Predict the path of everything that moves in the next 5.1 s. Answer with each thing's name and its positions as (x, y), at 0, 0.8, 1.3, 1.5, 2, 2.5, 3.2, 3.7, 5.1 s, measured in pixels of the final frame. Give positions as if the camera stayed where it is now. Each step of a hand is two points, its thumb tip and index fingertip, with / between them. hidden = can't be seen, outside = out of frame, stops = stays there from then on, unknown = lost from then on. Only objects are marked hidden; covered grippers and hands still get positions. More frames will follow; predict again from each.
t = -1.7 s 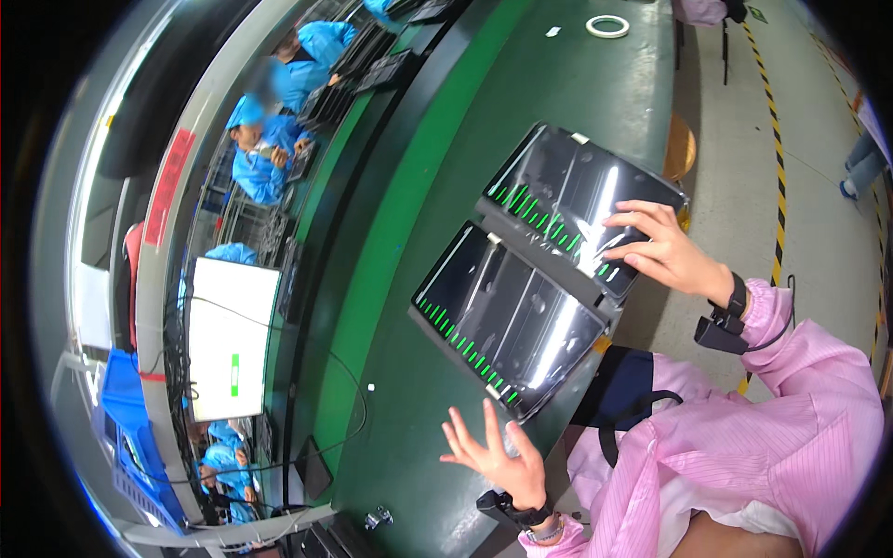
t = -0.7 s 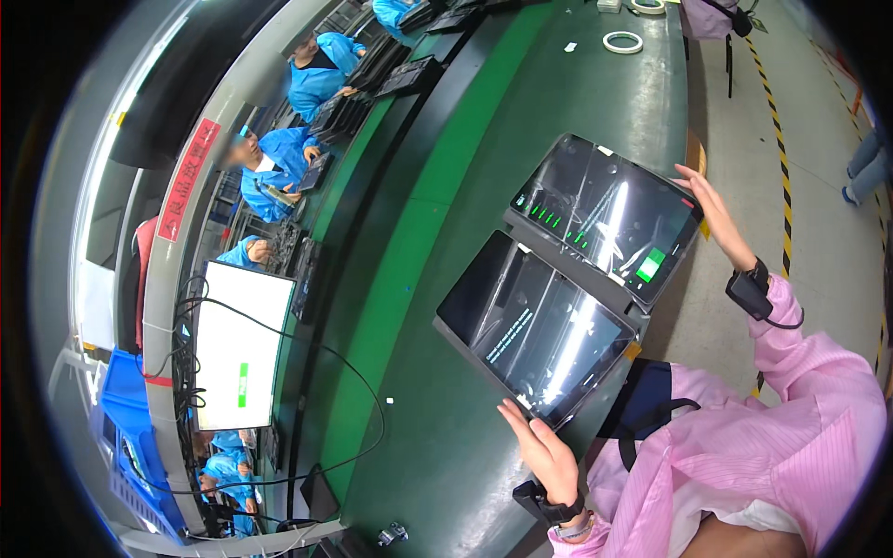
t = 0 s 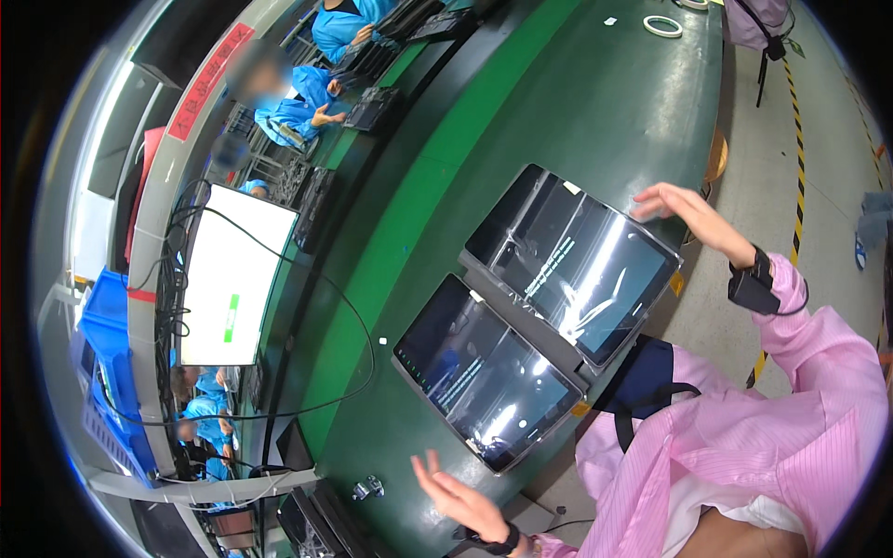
small yellow test dongle: (677, 283) (677, 283) (677, 283) (677, 283) (677, 283) (677, 283) (677, 283) hidden (701, 322)
left hand: (436, 475)/(414, 458) (404, 350)/(406, 334) (410, 345)/(415, 330) (467, 421)/(478, 407) (544, 434)/(551, 403) (542, 442)/(539, 402) (458, 402)/(460, 376) (471, 386)/(473, 359) (608, 331)/(593, 291)
right hand: (662, 189)/(639, 199) (533, 201)/(531, 201) (527, 202)/(522, 198) (624, 240)/(621, 247) (663, 253)/(639, 223) (664, 267)/(639, 226) (628, 235)/(619, 226) (589, 244)/(574, 239) (689, 314)/(695, 329)

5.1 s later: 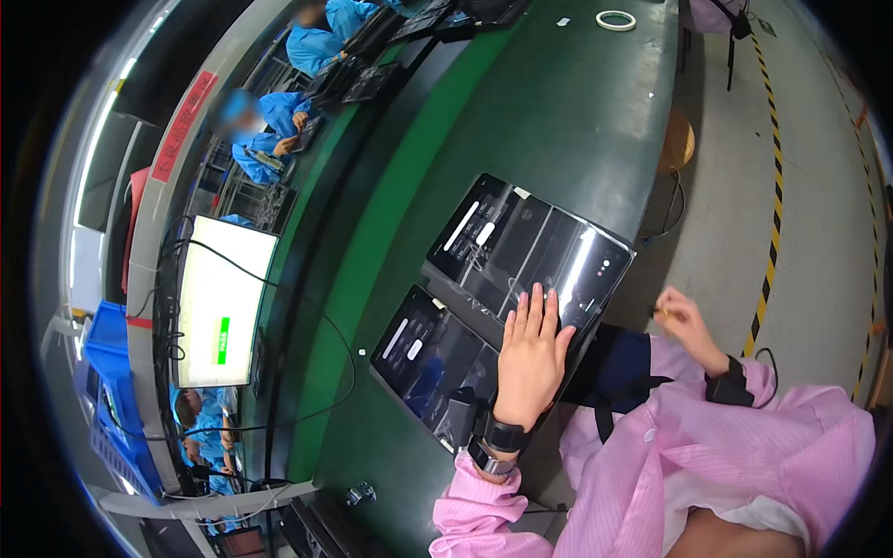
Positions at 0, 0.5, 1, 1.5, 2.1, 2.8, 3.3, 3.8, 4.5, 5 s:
film-covered black tablet: (530, 255) (530, 255) (529, 260) (436, 190) (379, 176) (352, 216) stops
film-covered black tablet: (444, 365) (444, 365) (434, 366) (376, 285) (339, 275) (323, 298) stops
black foam tray: (481, 315) (481, 315) (478, 316) (402, 238) (357, 229) (337, 260) stops
small yellow test dongle: (660, 312) (640, 343) (619, 372) (579, 237) (586, 232) (603, 228) (605, 220) (600, 153) (544, 88) (510, 49)
small yellow test dongle: hidden (547, 404) (635, 361) (595, 243) (600, 244) (617, 229) (619, 220) (614, 154) hidden hidden
left hand: (565, 328)/(548, 291) (519, 393)/(495, 358) (567, 373)/(533, 333) (476, 253)/(451, 219) (403, 216)/(384, 198) (370, 522)/(353, 499) (363, 516)/(355, 500) (370, 517)/(359, 499) (431, 155)/(435, 155) (410, 113)/(422, 130)
right hand: (652, 305)/(660, 319) (555, 410)/(559, 392) (616, 365)/(615, 376) (587, 245)/(594, 254) (588, 245)/(597, 254) (610, 218)/(613, 235) (611, 212)/(608, 215) (607, 142)/(605, 161) (548, 78)/(537, 91) (511, 48)/(514, 53)

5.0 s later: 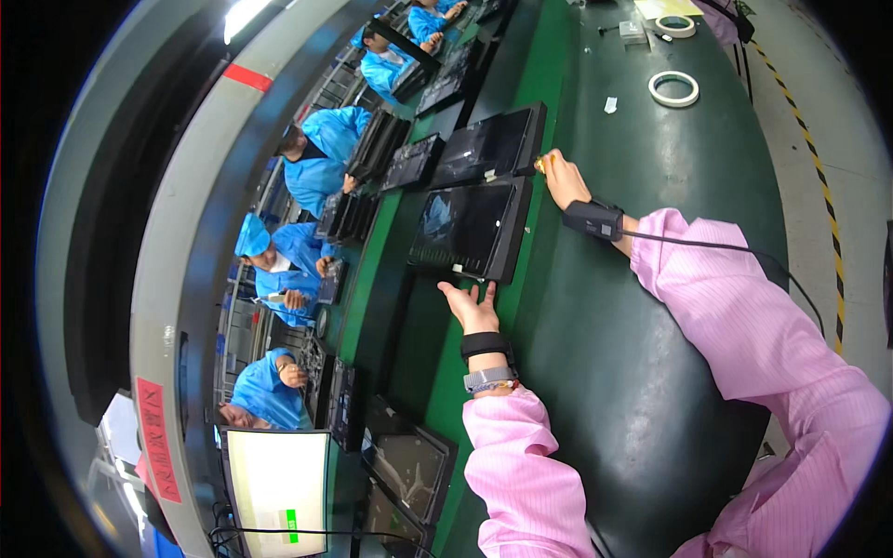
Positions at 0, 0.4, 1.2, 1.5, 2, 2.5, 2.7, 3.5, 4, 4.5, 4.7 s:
film-covered black tablet: (465, 227) (463, 229) (424, 304) (448, 447) outside outside outside stops
film-covered black tablet: (484, 148) (479, 149) (460, 182) (482, 285) (586, 465) (597, 498) (597, 485) stops
black foam tray: (481, 184) (474, 186) (443, 245) (469, 377) (558, 549) outside (582, 550) stops
small yellow test dongle: (543, 163) (534, 165) (568, 247) (584, 292) (677, 538) outside outside outside outside stops
left hand: (436, 281)/(456, 289) (431, 286)/(471, 281) (463, 333)/(472, 329) (482, 457)/(503, 465) outside outside/(437, 546) (435, 546)/(448, 535) stops
right hand: (541, 159)/(546, 163) (533, 166)/(538, 163) (522, 162)/(518, 172) (579, 281)/(573, 292) (690, 509)/(684, 508) outside outside outside outside outside outside

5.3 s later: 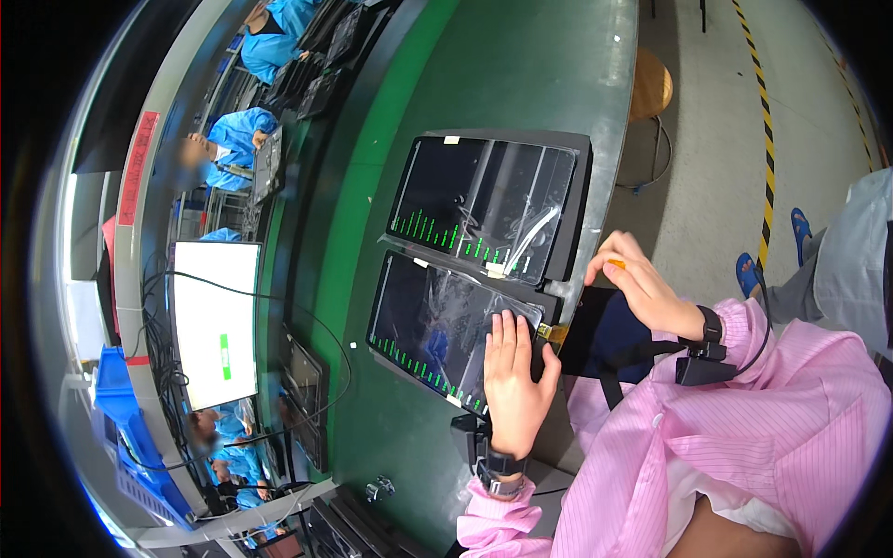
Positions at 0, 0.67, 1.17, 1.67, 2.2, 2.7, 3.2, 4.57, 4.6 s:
small yellow test dongle: (614, 265) (612, 214) (598, 184) (590, 172) (588, 174) (586, 172) (590, 169) (589, 191) (589, 191)
left hand: (543, 347)/(521, 317) (532, 340)/(519, 321) (522, 345)/(514, 323) (520, 346)/(512, 324) (521, 344)/(512, 323) (521, 343)/(512, 322) (570, 192)/(544, 165) (563, 179)/(549, 167) (564, 178)/(550, 166)
right hand: (606, 265)/(597, 280) (620, 215)/(624, 211) (594, 187)/(615, 194) (588, 176)/(611, 187) (589, 182)/(614, 191) (585, 178)/(612, 184) (583, 171)/(611, 181) (587, 143)/(590, 134) (589, 142)/(592, 133)

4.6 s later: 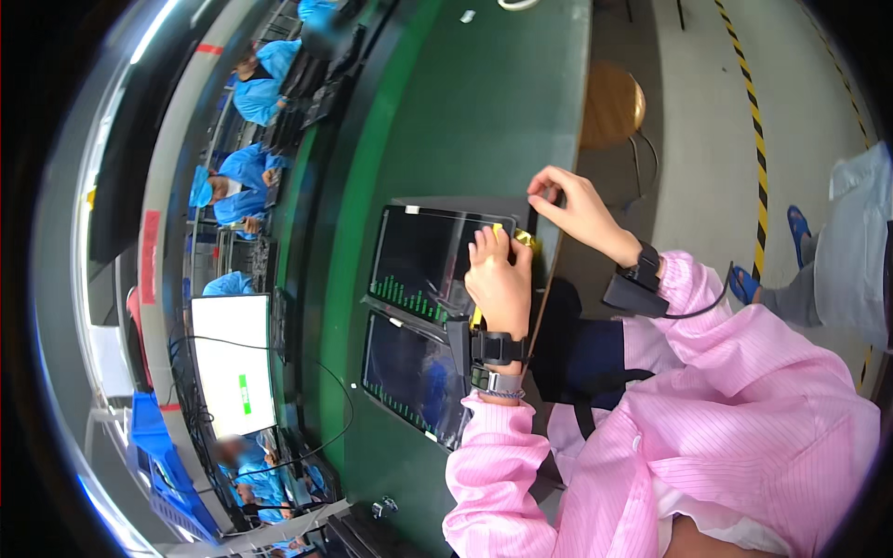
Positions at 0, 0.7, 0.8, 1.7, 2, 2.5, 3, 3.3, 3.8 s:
left hand: (513, 240)/(500, 228) (388, 440)/(370, 423) (405, 456)/(388, 440) (428, 445)/(411, 429) (397, 442)/(392, 428) (345, 456)/(334, 450) (354, 415)/(348, 400) (350, 395)/(347, 375) (442, 471)/(446, 470)
right hand: (533, 202)/(537, 191) (480, 319)/(466, 315) (482, 315)/(469, 312) (514, 188)/(503, 176) (522, 210)/(512, 197) (432, 142)/(419, 168) (400, 179)/(400, 197) (401, 201)/(402, 207) (464, 228)/(477, 240)

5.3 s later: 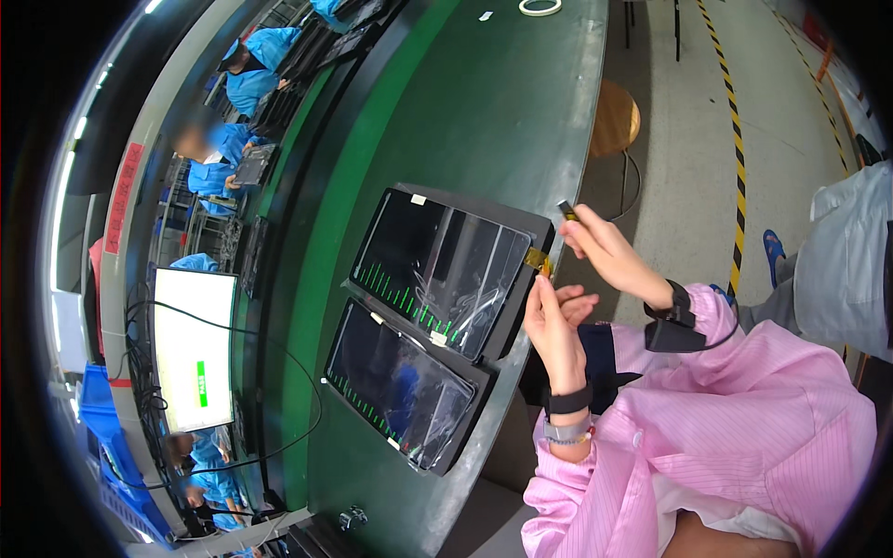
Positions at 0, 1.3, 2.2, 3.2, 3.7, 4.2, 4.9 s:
film-covered black tablet: (440, 271) (464, 282) (462, 281) (470, 258) stops
small yellow test dongle: (569, 213) (578, 252) hidden hidden hidden hidden (447, 142)
small yellow test dongle: (539, 261) (549, 383) (495, 409) (482, 409) stops
left hand: (543, 278)/(557, 270) (561, 385)/(562, 372) (498, 408)/(511, 399) (477, 412)/(465, 393) (476, 407)/(447, 389) (411, 473)/(405, 450) (325, 459)/(323, 436)
right hand: (570, 221)/(572, 230) (558, 296)/(573, 271) (551, 326)/(555, 303) (561, 368)/(568, 346) (556, 393)/(559, 374) (575, 344)/(572, 344) (453, 132)/(456, 138)

